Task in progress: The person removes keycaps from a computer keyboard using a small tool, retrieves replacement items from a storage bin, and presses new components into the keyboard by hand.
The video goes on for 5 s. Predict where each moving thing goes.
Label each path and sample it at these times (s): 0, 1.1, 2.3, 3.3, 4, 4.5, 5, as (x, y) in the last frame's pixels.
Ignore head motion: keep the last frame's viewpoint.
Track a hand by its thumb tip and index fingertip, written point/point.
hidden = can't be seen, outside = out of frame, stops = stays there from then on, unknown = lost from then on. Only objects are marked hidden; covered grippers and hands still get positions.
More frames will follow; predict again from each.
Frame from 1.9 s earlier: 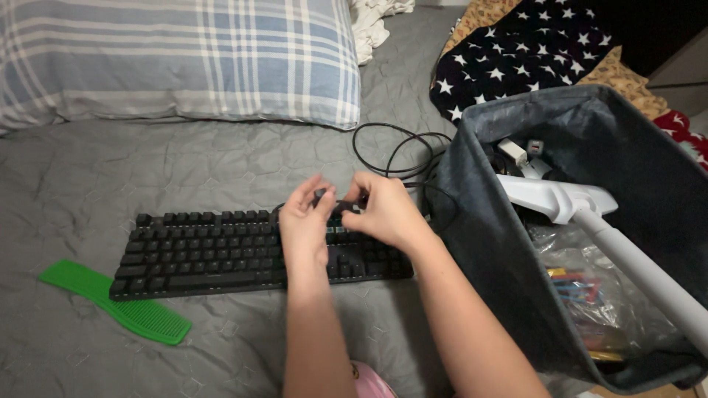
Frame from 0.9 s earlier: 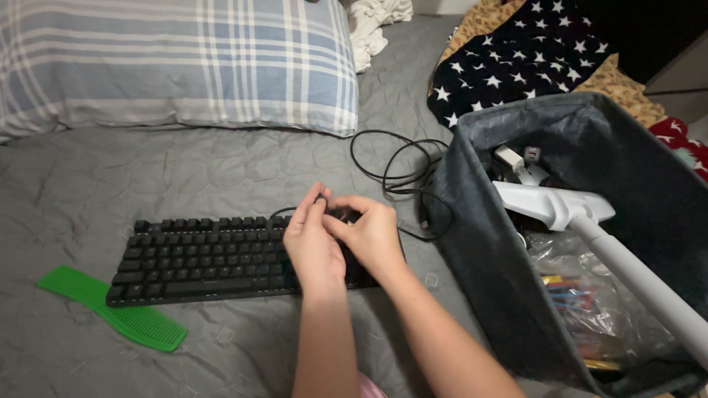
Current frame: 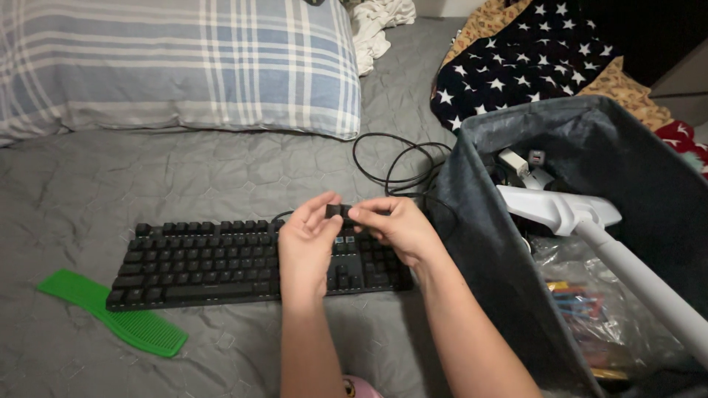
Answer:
black keycaps: (334, 211) (333, 206) (337, 206) (340, 204) (345, 203) (351, 207) (350, 209)
small round black and white brush: (360, 213) (373, 210) (384, 208) (382, 188) (372, 208) (373, 204) (380, 194)
left hand: (338, 218)/(331, 194) (337, 209)/(334, 198) (336, 205)/(339, 204) (337, 204)/(340, 190) (350, 210)/(351, 190) (363, 217)/(362, 202) (362, 205)/(354, 187)
right hand: (352, 214)/(351, 216) (348, 210)/(348, 210) (361, 204)/(365, 205) (392, 188)/(381, 164) (376, 227)/(374, 199) (379, 216)/(376, 192) (376, 211)/(378, 185)

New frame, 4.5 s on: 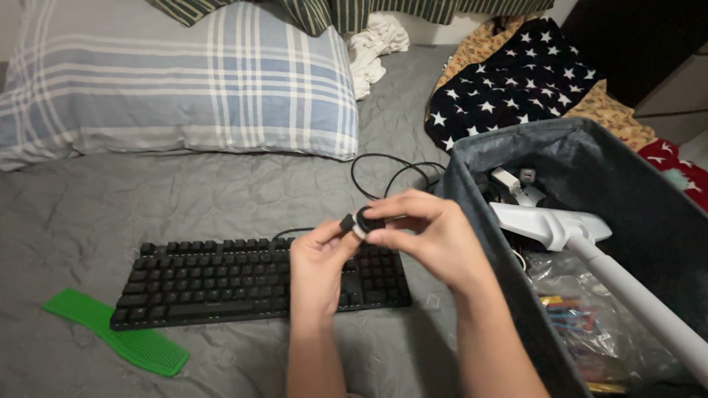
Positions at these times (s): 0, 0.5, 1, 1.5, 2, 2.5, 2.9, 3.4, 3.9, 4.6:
black keycaps: (348, 224) (347, 227) (343, 234) (306, 218) (317, 217) (344, 228) (307, 221) (311, 209) (277, 214) (274, 211)
small round black and white brush: (368, 221) (375, 212) (363, 213) (347, 240) (343, 245) (363, 213) (334, 229) (325, 232) (361, 236) (331, 243)
left hand: (359, 234)/(359, 220) (358, 222)/(350, 206) (352, 227)/(346, 212) (300, 218)/(307, 219) (316, 214)/(322, 215) (349, 230)/(344, 216) (301, 217)/(308, 220) (310, 203)/(312, 209) (277, 209)/(277, 215) (272, 207)/(272, 213)
right hand: (373, 232)/(371, 210) (371, 227)/(373, 204) (362, 227)/(365, 203) (342, 251)/(344, 227) (340, 254)/(342, 233) (371, 217)/(370, 203) (334, 243)/(344, 218) (325, 241)/(331, 217) (361, 244)/(364, 228) (328, 259)/(330, 243)

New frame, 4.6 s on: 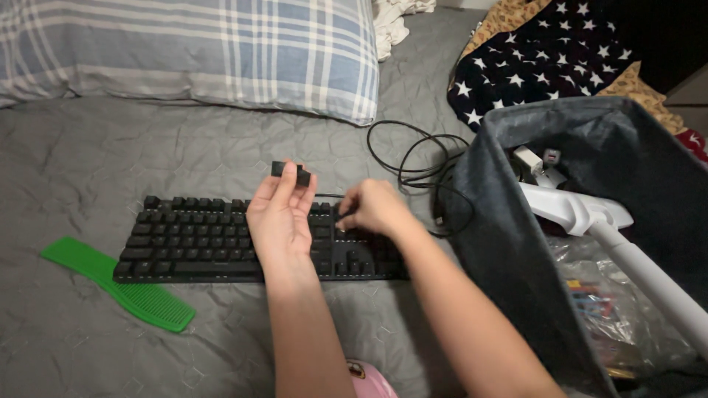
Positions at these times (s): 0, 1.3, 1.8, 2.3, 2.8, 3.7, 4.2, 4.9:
right hand: (342, 229)/(344, 212) (361, 222)/(348, 209) (345, 221)/(331, 212) (353, 223)/(339, 213) (366, 218)/(353, 208) (343, 229)/(337, 213) (339, 221)/(335, 210) (343, 212)/(341, 206)

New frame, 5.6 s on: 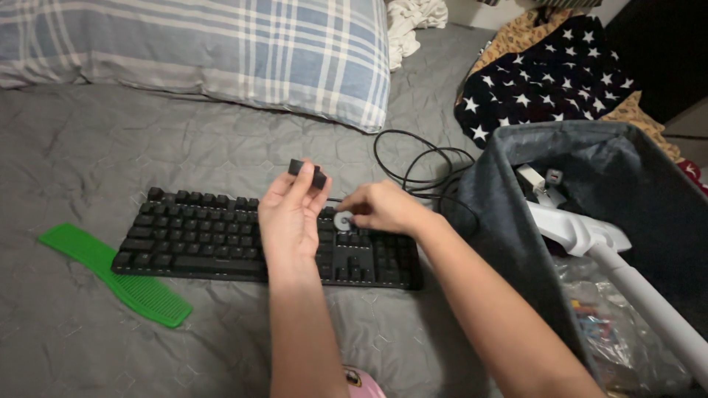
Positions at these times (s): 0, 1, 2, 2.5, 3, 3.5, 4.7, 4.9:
black keycaps: (308, 174) (307, 175) (327, 175) (395, 183) (401, 199) (325, 222) (327, 232) (346, 214)
small round black and white brush: (345, 220) (372, 216) (381, 195) (374, 193) (366, 192) stops
white vacuum nozzle with tube: (629, 284) (629, 284) (629, 284) (629, 284) (696, 340) outside (689, 296) outside
left hand: (306, 168)/(304, 174) (307, 168)/(306, 171) (326, 171)/(325, 170) (394, 179)/(396, 176) (401, 199)/(400, 197) (325, 218)/(324, 219) (321, 226)/(326, 224) (340, 213)/(341, 215)
right hand: (355, 225)/(343, 209) (376, 224)/(366, 210) (380, 193)/(384, 186) (458, 191)/(455, 185) (625, 312)/(636, 261) outside/(697, 276) (615, 260)/(622, 231) (624, 244)/(624, 226)

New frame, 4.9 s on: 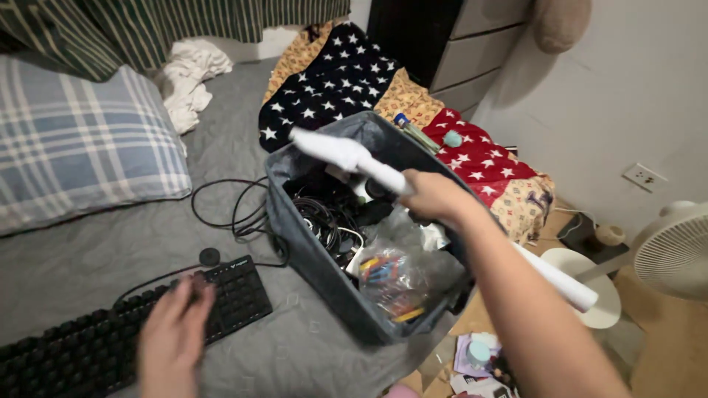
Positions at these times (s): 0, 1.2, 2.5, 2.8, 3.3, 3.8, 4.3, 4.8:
black keycaps: (191, 287) (248, 262) (285, 182) (302, 177) (311, 191) (292, 202) (228, 255) (124, 315)
white vacuum nozzle with tube: (437, 203) (323, 172) (350, 119) (325, 134) (297, 172) stops
left hand: (184, 289)/(187, 290) (245, 258)/(248, 259) (287, 180)/(287, 177) (307, 174)/(304, 172) (317, 195)/(314, 191) (294, 202)/(295, 196) (226, 252)/(226, 250) (127, 312)/(128, 310)
right hand: (399, 206)/(400, 191) (346, 147)/(354, 145) (363, 152)/(365, 125) (352, 165)/(355, 149) (351, 231)/(343, 222) (338, 285)/(328, 243) (344, 270)/(351, 253) (300, 242)/(311, 220)

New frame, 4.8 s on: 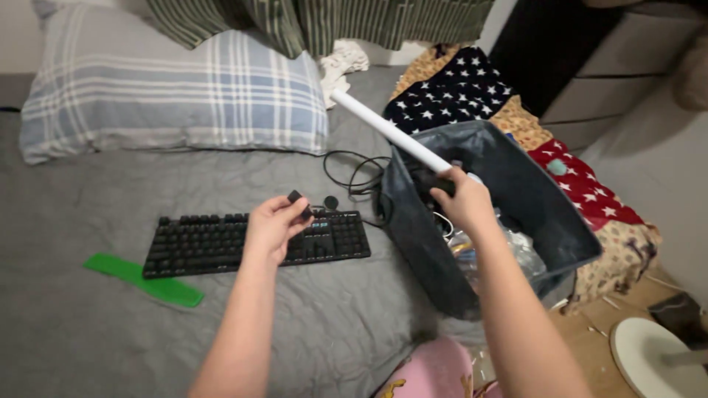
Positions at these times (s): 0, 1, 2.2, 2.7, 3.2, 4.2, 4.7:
black keycaps: (300, 205) (273, 222) (280, 229) (275, 236) (277, 238) (286, 233) (294, 228)
small black cleaning tool: (441, 186) (306, 202) (300, 205) (300, 211) (328, 182) (305, 196) (329, 181)
left hand: (303, 203)/(302, 203) (274, 219)/(274, 214) (280, 225)/(281, 222) (276, 232)/(275, 236) (278, 233)/(277, 235) (287, 228)/(287, 228) (294, 225)/(291, 227)
right hand: (428, 190)/(439, 177) (301, 216)/(304, 205) (298, 218)/(303, 204) (299, 225)/(301, 212) (317, 194)/(326, 189) (301, 210)/(310, 198) (322, 196)/(328, 184)

